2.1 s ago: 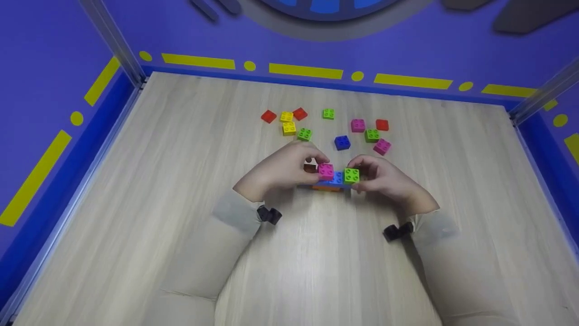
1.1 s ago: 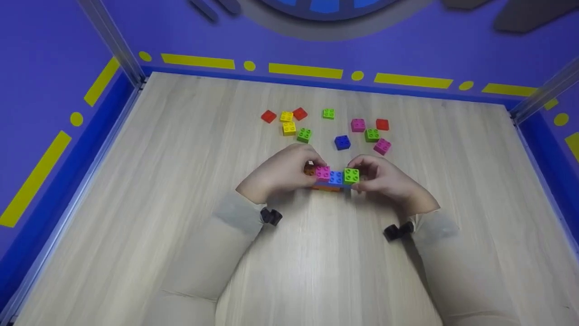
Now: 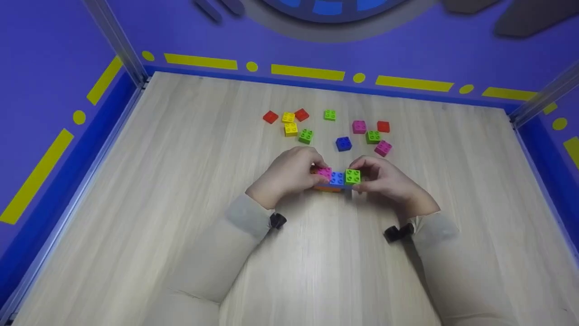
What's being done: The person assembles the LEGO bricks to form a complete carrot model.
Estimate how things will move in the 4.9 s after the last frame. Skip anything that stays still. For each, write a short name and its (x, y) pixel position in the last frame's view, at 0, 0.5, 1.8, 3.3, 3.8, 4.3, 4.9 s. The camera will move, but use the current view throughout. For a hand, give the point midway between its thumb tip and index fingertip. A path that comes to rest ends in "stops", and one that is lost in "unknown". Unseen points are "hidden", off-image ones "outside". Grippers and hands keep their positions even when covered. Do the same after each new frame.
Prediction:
pink 2x2 brick: (383, 149) (383, 147) (379, 147) (339, 167) (339, 172) stops
right hand: (354, 182) (382, 147) (382, 148) (344, 170) (343, 175) (341, 177) (339, 178)

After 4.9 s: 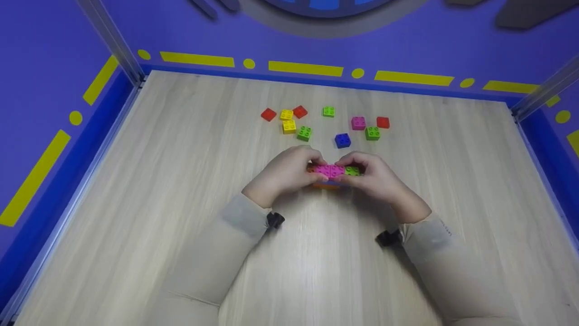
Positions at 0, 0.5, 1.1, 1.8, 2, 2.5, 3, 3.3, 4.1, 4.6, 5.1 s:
yellow 2x2 brick: (289, 127) (289, 127) (289, 127) (289, 127) (289, 125) (288, 126) (286, 129) (290, 130) (310, 151) (316, 163) (317, 166)
left hand: (329, 177) (329, 178) (329, 176) (293, 126) (290, 126) (291, 130) (290, 132) (294, 133) (313, 155) (320, 168) (320, 171)

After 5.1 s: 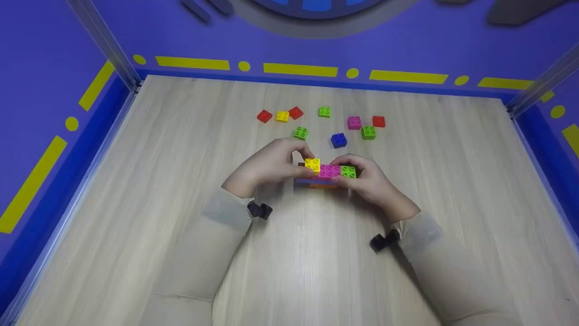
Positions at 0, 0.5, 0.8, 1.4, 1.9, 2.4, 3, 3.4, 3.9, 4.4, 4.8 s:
dark blue 2x2 brick: (338, 140) (338, 140) (338, 140) (338, 140) (338, 140) (337, 140) (337, 145) (343, 150) (350, 146) (353, 148) (349, 159)
right hand: (334, 175) (334, 175) (334, 175) (334, 175) (357, 147) (349, 152) (344, 154) (347, 155) (354, 147) (354, 149) (351, 160)

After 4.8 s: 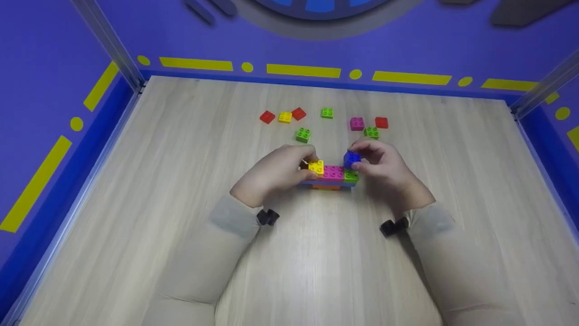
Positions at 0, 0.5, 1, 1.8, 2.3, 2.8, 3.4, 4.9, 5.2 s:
dark blue 2x2 brick: (352, 160) (346, 168) stops
lime green 2x2 brick: (303, 135) (303, 135) (303, 135) (303, 135) (303, 135) (304, 135) (306, 138) (331, 158) (333, 162)
left hand: (321, 175) (320, 174) (320, 174) (320, 172) (309, 135) (306, 139) (309, 142) (335, 163) (335, 168)
right hand: (353, 161) (348, 171) stops

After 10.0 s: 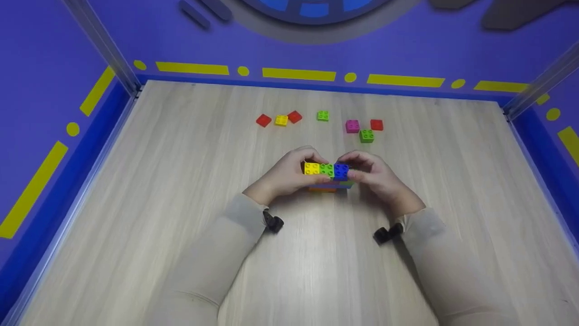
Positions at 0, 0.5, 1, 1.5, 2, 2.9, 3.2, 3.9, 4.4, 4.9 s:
lime green 2x2 brick: (366, 136) (366, 136) (365, 140) (365, 144) (350, 142) (320, 165) stops
right hand: (345, 168) (377, 142) (373, 147) (373, 149) (355, 145) (324, 169) (323, 169) (321, 170) (321, 171) (359, 124)

